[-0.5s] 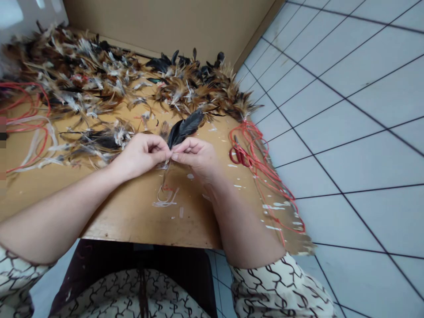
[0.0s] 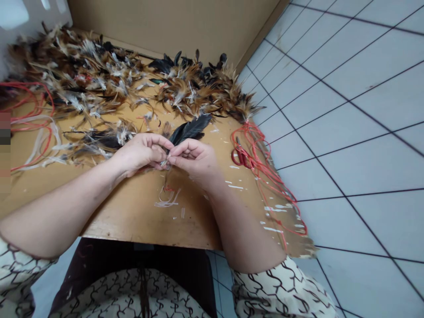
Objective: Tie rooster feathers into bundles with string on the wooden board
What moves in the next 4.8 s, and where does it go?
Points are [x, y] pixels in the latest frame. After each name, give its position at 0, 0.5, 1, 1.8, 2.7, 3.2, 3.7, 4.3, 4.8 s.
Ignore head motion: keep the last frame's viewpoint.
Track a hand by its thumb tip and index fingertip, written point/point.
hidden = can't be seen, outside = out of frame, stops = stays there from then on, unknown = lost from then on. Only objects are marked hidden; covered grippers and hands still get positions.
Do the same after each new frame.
black feather bundle: [187, 132] [184, 133] [175, 133] [177, 133] [174, 129] [176, 128] [171, 134] stops
left hand: [167, 161]/[173, 149] [170, 163]/[176, 154] [172, 153]/[176, 151] [175, 151]/[174, 153] [163, 142]/[164, 143] [164, 141]/[165, 145] [175, 153]/[171, 155] [177, 143]/[170, 147] [176, 151]/[169, 151]
right hand: [164, 157]/[173, 157] [173, 151]/[164, 154] [177, 147]/[173, 153] [177, 148]/[173, 154] [181, 150]/[185, 155] [177, 149]/[183, 159] [186, 139]/[192, 149] [180, 141]/[184, 149] [179, 140]/[187, 152]

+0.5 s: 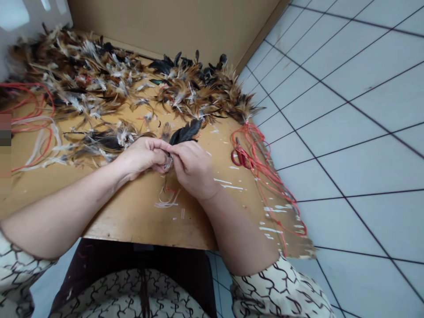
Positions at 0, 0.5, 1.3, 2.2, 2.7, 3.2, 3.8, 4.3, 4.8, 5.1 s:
black feather bundle: [184, 134] [175, 134] [177, 134] [175, 131] [176, 129] [171, 135] [172, 132] [172, 134] [174, 130] [192, 121]
left hand: [170, 163]/[176, 155] [172, 154]/[176, 152] [175, 152]/[174, 154] [163, 143]/[164, 144] [164, 142]/[165, 146] [175, 154]/[171, 156] [177, 144]/[170, 148] [176, 152]/[169, 152] [175, 146]/[168, 148] [184, 151]/[172, 156]
right hand: [173, 152]/[164, 155] [177, 148]/[173, 154] [177, 149]/[173, 155] [181, 151]/[185, 156] [177, 150]/[183, 159] [186, 140]/[192, 150] [180, 142]/[184, 150] [179, 141]/[187, 153] [183, 137]/[187, 149] [181, 142]/[181, 152]

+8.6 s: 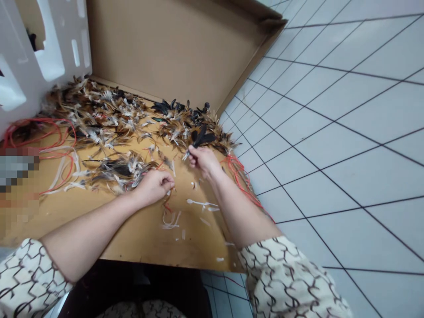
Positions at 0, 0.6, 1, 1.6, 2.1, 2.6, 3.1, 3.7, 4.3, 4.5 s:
black feather bundle: [201, 141] [210, 145] stops
short red string: [162, 168] [160, 165] [162, 170] [157, 169] [166, 166] [157, 171] [155, 175] [163, 168] [185, 162] [183, 165]
left hand: [172, 184]/[172, 189] [161, 156]/[161, 162] [153, 181]/[155, 170] [158, 153]/[154, 160] [175, 165]/[176, 168] [155, 162]/[153, 168] [154, 144]/[155, 147] [166, 160]/[169, 157] [159, 157]/[156, 149] [167, 175]/[165, 155]
right hand: [182, 142]/[191, 151] [162, 159]/[164, 159] [173, 166]/[173, 166] [157, 177]/[158, 174] [159, 170]/[160, 176] [159, 179]/[160, 180] [159, 179]/[162, 181] [157, 174]/[162, 170] [183, 156]/[187, 161] [181, 160]/[183, 164]

